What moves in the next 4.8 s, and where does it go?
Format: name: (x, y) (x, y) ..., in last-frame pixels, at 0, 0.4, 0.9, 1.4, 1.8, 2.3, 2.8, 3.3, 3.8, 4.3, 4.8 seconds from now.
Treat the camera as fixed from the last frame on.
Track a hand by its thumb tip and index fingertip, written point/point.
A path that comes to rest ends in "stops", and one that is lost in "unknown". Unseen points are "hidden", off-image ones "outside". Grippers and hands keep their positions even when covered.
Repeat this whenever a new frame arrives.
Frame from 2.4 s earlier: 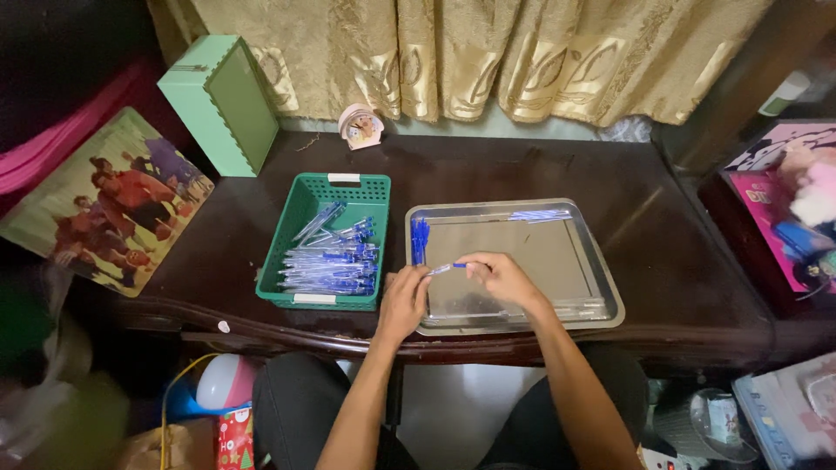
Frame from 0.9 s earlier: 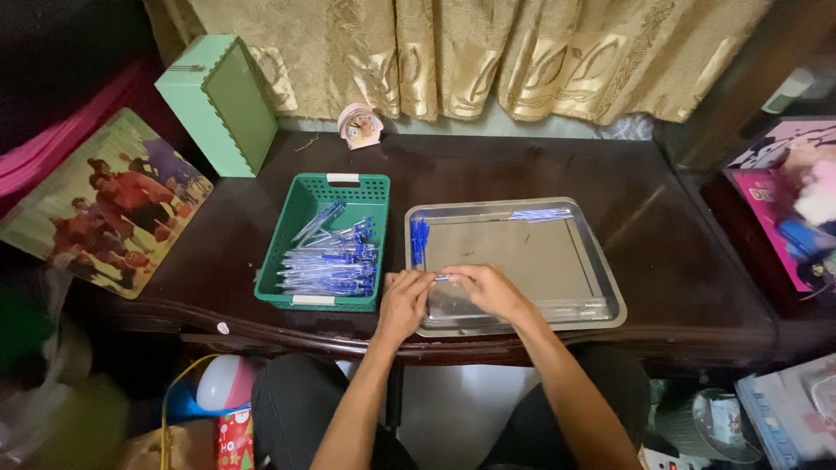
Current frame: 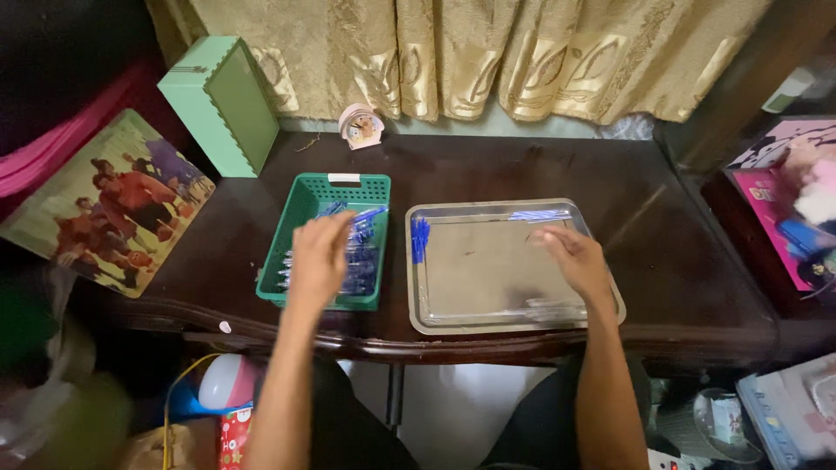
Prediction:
clear pen barrel: hidden hidden hidden hidden hidden hidden (422, 249) (418, 274) (429, 285) stops
left hand: (344, 233)/(357, 218) (327, 268)/(330, 268) (459, 253)/(463, 246) (571, 300)/(566, 294) (576, 306)/(571, 295) (556, 283)/(552, 281) (417, 255)/(423, 250) (419, 281)/(419, 270) (428, 292)/(431, 286) (429, 295)/(433, 292) (430, 296)/(435, 293)
right hand: (541, 237)/(538, 226) (532, 247)/(532, 240) (558, 241)/(562, 235) (589, 237)/(589, 235) (584, 240)/(584, 237) (584, 240)/(584, 236) (464, 307)/(458, 296) (443, 317)/(442, 314) (461, 283)/(456, 273) (456, 281)/(444, 278) (453, 289)/(442, 278)

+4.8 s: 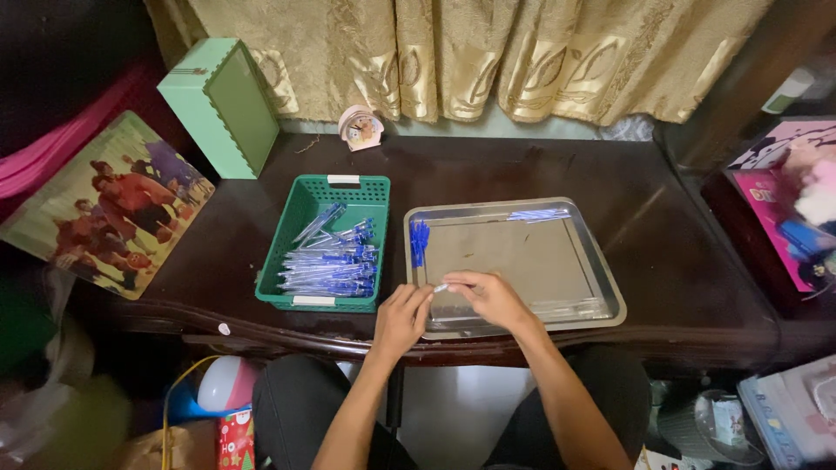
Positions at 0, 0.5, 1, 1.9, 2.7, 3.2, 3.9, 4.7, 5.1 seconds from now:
clear pen barrel: (434, 290) (427, 284) (423, 284) (424, 278) (430, 282) (424, 265) (428, 234) (423, 232) (418, 239)
left hand: (431, 296)/(435, 293) (424, 288)/(428, 286) (418, 289)/(424, 284) (419, 284)/(426, 279) (426, 289)/(432, 283) (424, 269)/(428, 261) (427, 238)/(425, 241) (423, 235)/(422, 235) (415, 247)/(416, 238)
right hand: (453, 289)/(442, 278) (538, 225)/(536, 218) (544, 223)/(542, 221) (466, 268)/(450, 269) (457, 284)/(432, 273) (561, 230)/(556, 214) (585, 254)/(595, 231) (575, 244)/(582, 222) (454, 228)/(446, 221)

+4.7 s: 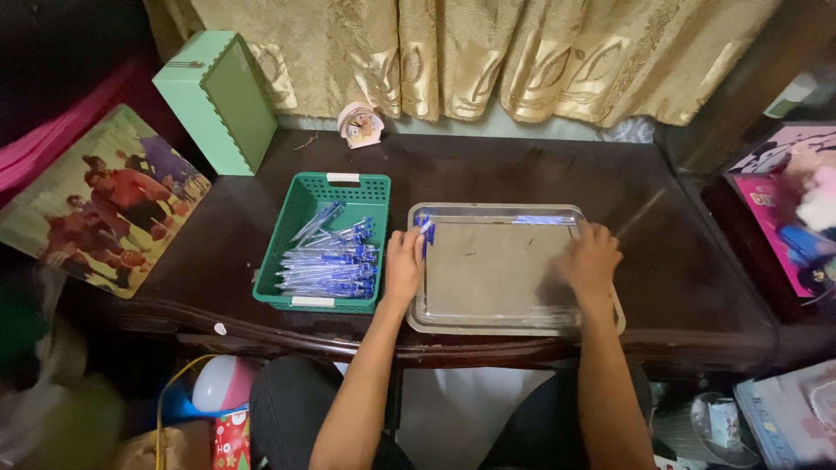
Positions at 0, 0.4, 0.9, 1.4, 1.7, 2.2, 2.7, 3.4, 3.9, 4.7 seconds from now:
clear pen barrel: (422, 232) (417, 239) (419, 242) (437, 254) (445, 256) (445, 260) (445, 266) (447, 270) (391, 228) hidden
blue pen clicker: hidden hidden hidden (467, 247) (468, 252) (466, 255) (465, 263) (460, 267) (411, 219) hidden
left hand: (421, 236)/(420, 236) (413, 248)/(415, 239) (413, 252)/(417, 244) (425, 265)/(438, 255) (434, 266)/(446, 259) (432, 272)/(444, 262) (433, 277)/(442, 258) (434, 284)/(450, 267) (391, 234)/(398, 225) (327, 248)/(335, 249)
right hand: (574, 247)/(582, 224) (453, 228)/(445, 222) (441, 242)/(439, 239) (473, 246)/(467, 248) (476, 251)/(466, 250) (478, 250)/(467, 251) (475, 260)/(463, 257) (474, 264)/(458, 258) (519, 237)/(508, 231) (534, 237)/(528, 232)

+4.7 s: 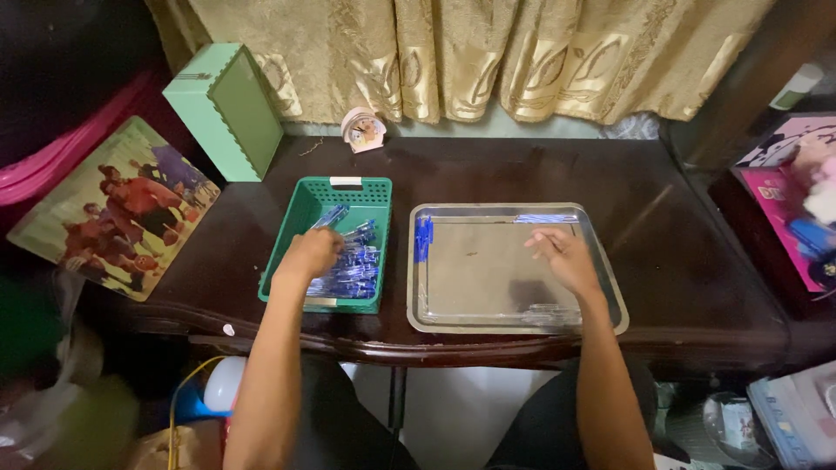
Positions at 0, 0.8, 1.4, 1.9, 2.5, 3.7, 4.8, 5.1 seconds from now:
clear pen barrel: hidden hidden hidden hidden (447, 247) (414, 271) (433, 278) (434, 279)
left hand: (332, 252)/(341, 252) (562, 294)/(562, 290) (569, 302)/(568, 305) (554, 299)/(558, 297) (447, 259)/(453, 250) (413, 279)/(411, 268) (429, 285)/(432, 281) (430, 285)/(433, 283)
right hand: (537, 236)/(531, 232) (563, 239)/(563, 235) (565, 239)/(563, 232) (567, 239)/(565, 233) (530, 243)/(526, 236) (430, 292)/(431, 293) (459, 268)/(452, 267) (455, 274)/(449, 271)

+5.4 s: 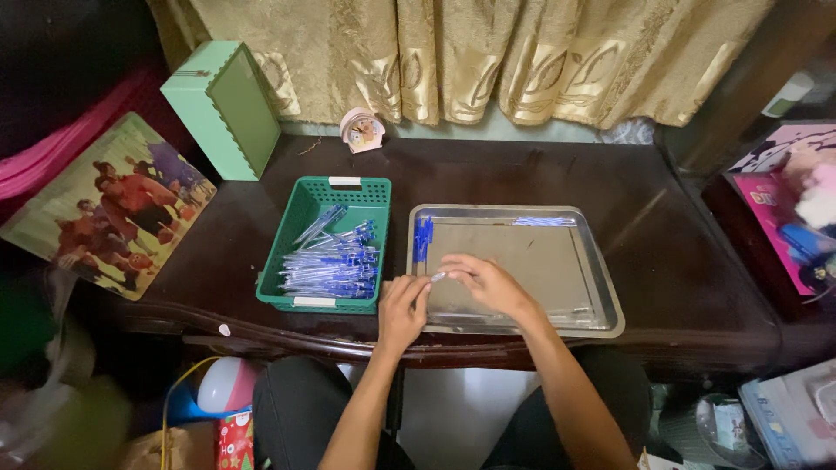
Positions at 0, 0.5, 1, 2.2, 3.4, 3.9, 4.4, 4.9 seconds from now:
thin ink refill: hidden hidden (536, 224) (466, 259) hidden hidden hidden hidden
blue pen clicker: hidden hidden hidden hidden hidden hidden (455, 246) (454, 274)
right hand: (452, 273)/(440, 258) (535, 233)/(535, 226) (553, 225)/(546, 222) (480, 256)/(465, 257) (453, 234)/(441, 224) (440, 241)/(433, 232) (460, 250)/(459, 246) (456, 272)/(456, 278)

